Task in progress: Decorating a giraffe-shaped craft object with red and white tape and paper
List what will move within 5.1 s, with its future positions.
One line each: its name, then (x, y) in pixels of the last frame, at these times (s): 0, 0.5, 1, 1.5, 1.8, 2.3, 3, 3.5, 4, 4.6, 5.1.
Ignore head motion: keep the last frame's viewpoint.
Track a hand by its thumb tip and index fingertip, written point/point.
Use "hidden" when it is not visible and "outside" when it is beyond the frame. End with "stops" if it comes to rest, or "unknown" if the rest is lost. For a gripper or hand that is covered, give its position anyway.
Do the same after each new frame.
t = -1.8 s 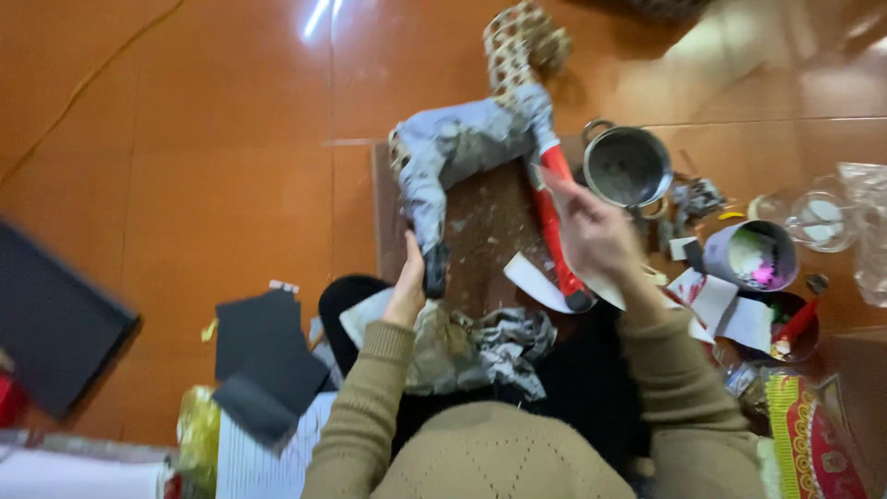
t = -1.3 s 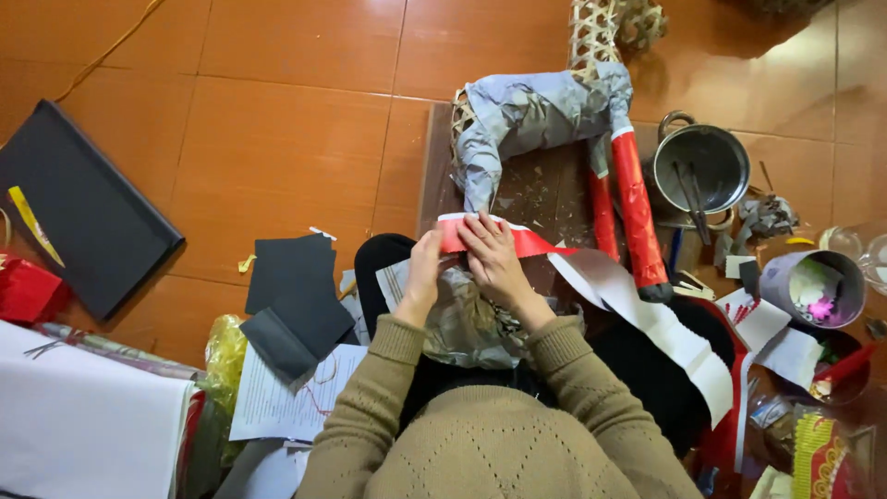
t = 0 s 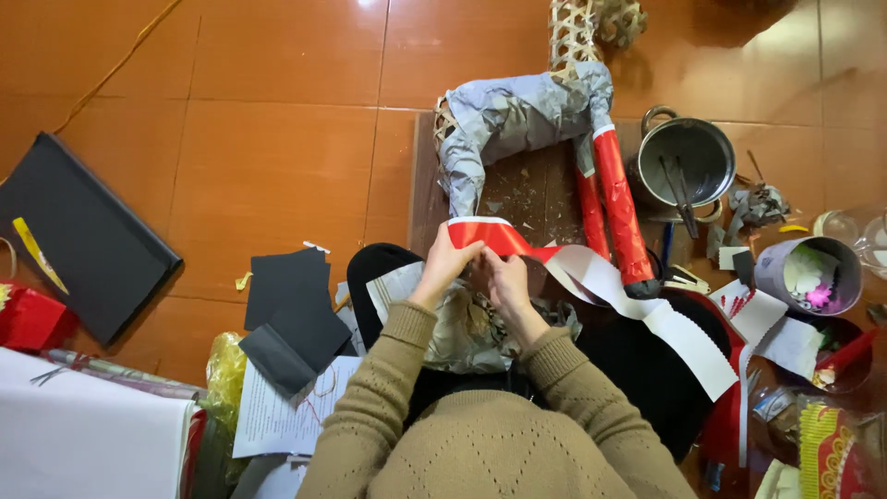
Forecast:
long red paper strip with white back: (557, 258) (550, 257) (465, 238) (529, 194) (506, 200) (613, 219) (469, 228) (415, 177) (534, 215) (558, 210) (496, 213)
left hand: (486, 243)/(458, 220) (487, 248)/(460, 214) (428, 221)/(381, 199) (519, 233)/(515, 193) (481, 230)/(477, 218) (491, 238)/(462, 210) (483, 219)/(463, 203) (409, 162)/(367, 135) (476, 201)/(435, 166) (490, 215)/(485, 212) (498, 230)/(491, 226)
right hand: (481, 242)/(487, 247) (450, 239)/(453, 254) (453, 228)/(455, 231) (488, 224)/(493, 234) (500, 214)/(502, 209) (739, 211)/(760, 204) (458, 207)/(455, 219) (442, 204)/(482, 188) (499, 201)/(501, 204) (618, 213)/(609, 216) (455, 265)/(490, 240)

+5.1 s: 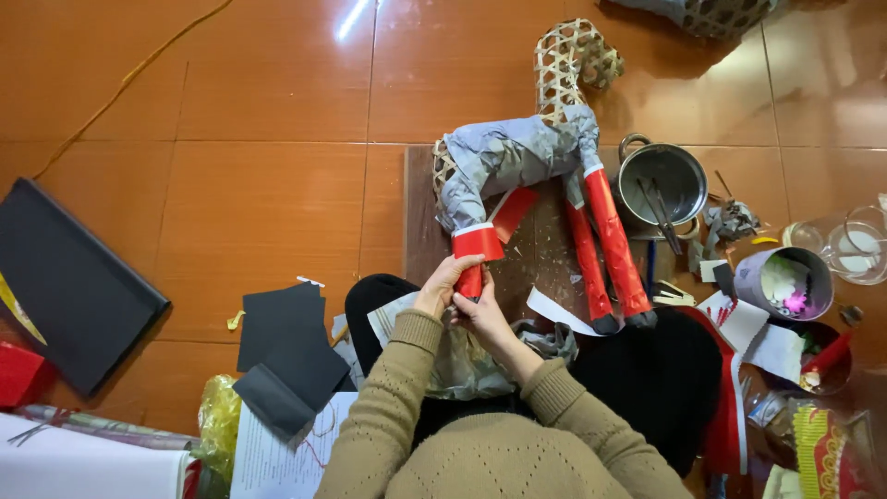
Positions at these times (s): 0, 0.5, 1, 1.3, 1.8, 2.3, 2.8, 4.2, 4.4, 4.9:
long red paper strip with white back: (485, 240) (482, 241) (499, 248) (495, 246) (453, 249) (482, 161) (504, 216) (477, 229) (489, 227) (482, 232)
left hand: (488, 256)/(481, 253) (485, 259)/(471, 252) (486, 260)/(478, 255) (483, 262)/(455, 235) (502, 284)/(453, 228) (503, 193)/(500, 148) (474, 228)/(481, 238) (490, 259)/(483, 257) (492, 258)/(477, 245) (464, 247)/(450, 225)
right hand: (450, 293)/(482, 267) (492, 232)/(490, 238) (507, 243)/(506, 257) (485, 252)/(483, 236) (456, 222)/(456, 232) (467, 237)/(489, 211) (519, 230)/(516, 233) (493, 220)/(492, 225) (506, 220)/(512, 230) (466, 278)/(482, 270)

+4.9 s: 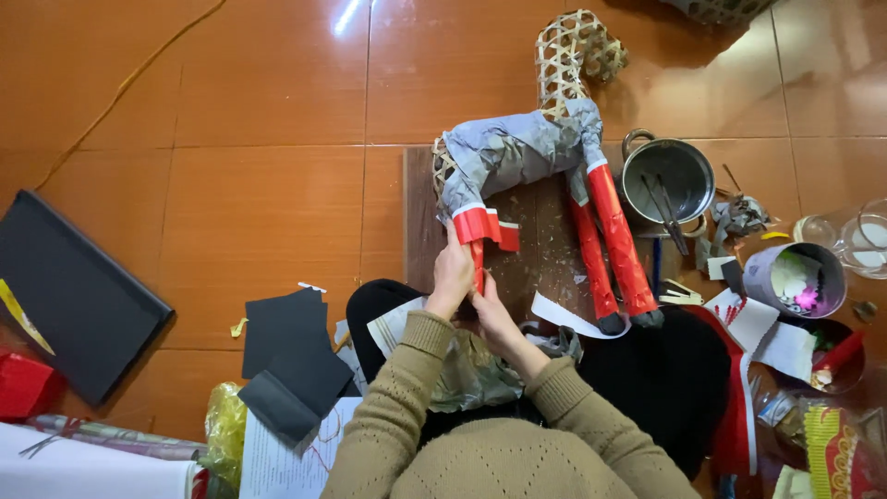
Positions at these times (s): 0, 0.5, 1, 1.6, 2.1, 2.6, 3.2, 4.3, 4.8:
woven bamboo giraffe figure: (513, 150) (518, 147) (519, 150) (517, 153) (516, 152) (515, 155) (512, 150) (509, 152) (393, 61)
long red paper strip with white back: (480, 227) (481, 231) (491, 226) (494, 230) (468, 238) (434, 218) (455, 209) (458, 226) (414, 133)
left hand: (462, 243)/(448, 221) (466, 246)/(452, 226) (472, 233)/(458, 226) (491, 246)/(471, 236) (492, 242)/(479, 238) (423, 196)/(437, 201) (443, 170)/(431, 150) (433, 160)/(437, 147) (380, 249)/(363, 217)
right hand: (463, 275)/(481, 266) (467, 272)/(479, 257) (511, 220)/(520, 216) (523, 230)/(527, 239) (463, 200)/(476, 220) (458, 195)/(449, 210) (450, 257)/(456, 254) (453, 253)/(456, 253) (454, 213)/(418, 212)

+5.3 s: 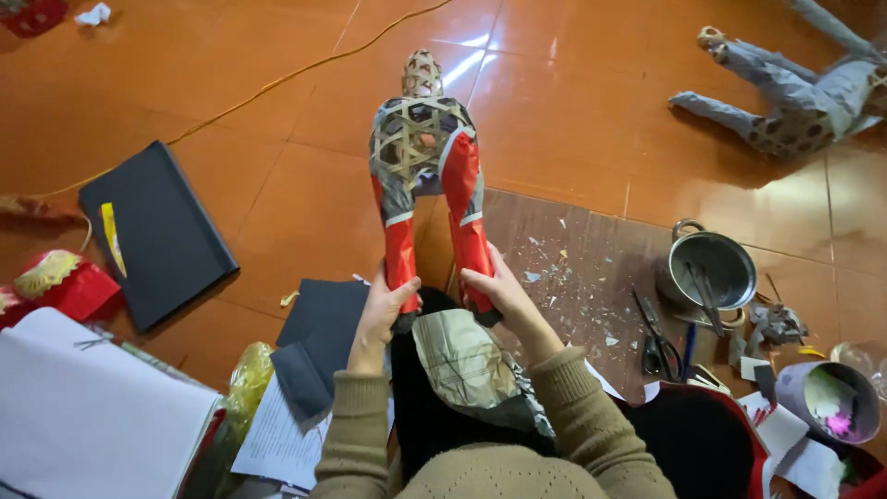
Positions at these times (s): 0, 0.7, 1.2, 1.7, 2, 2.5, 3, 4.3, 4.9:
shorter red paper strip with white back: hidden hidden hidden (753, 465) (713, 366) (616, 340) (626, 260) (586, 318) (559, 326)
left hand: (419, 278)/(402, 256) (372, 271)/(386, 260) (360, 308)/(378, 304) (476, 336)/(479, 334) (571, 342)/(579, 322) (603, 312)/(584, 312) (638, 230)/(639, 229) (587, 294)/(587, 287) (556, 308)/(558, 318)
right hand: (458, 270)/(471, 238) (478, 286)/(491, 255) (466, 303)/(487, 260) (654, 366)/(674, 362) (616, 359)/(650, 337) (553, 365)/(576, 325) outside (599, 283)/(598, 296) (616, 280)/(616, 283)

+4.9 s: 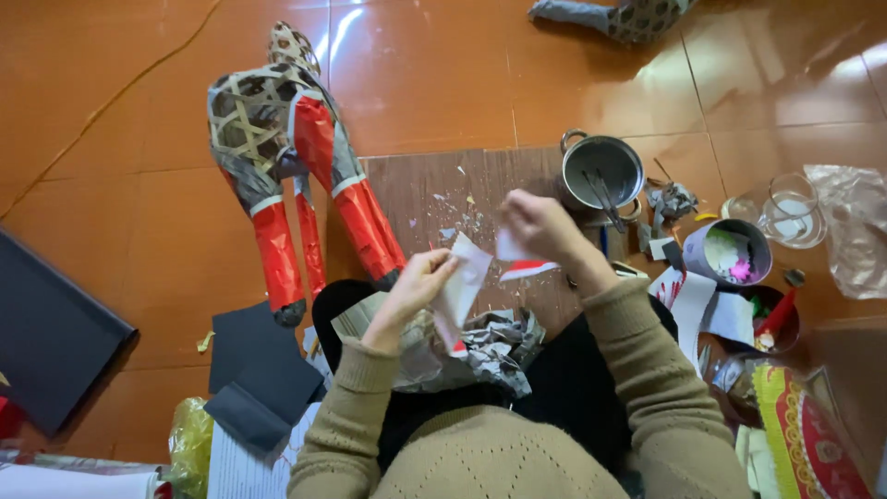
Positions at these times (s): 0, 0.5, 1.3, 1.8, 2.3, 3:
shorter red paper strip with white back: (468, 277) (471, 322) (462, 256) (458, 240) (458, 240) (467, 243)
left hand: (458, 262)/(463, 270) (463, 273)/(483, 285) (467, 347)/(597, 343) unknown
right hand: (504, 215)/(506, 217) (395, 443)/(406, 427) (484, 201)/(487, 203) (515, 241)/(514, 235) (540, 226)/(541, 220) (602, 225)/(597, 214)

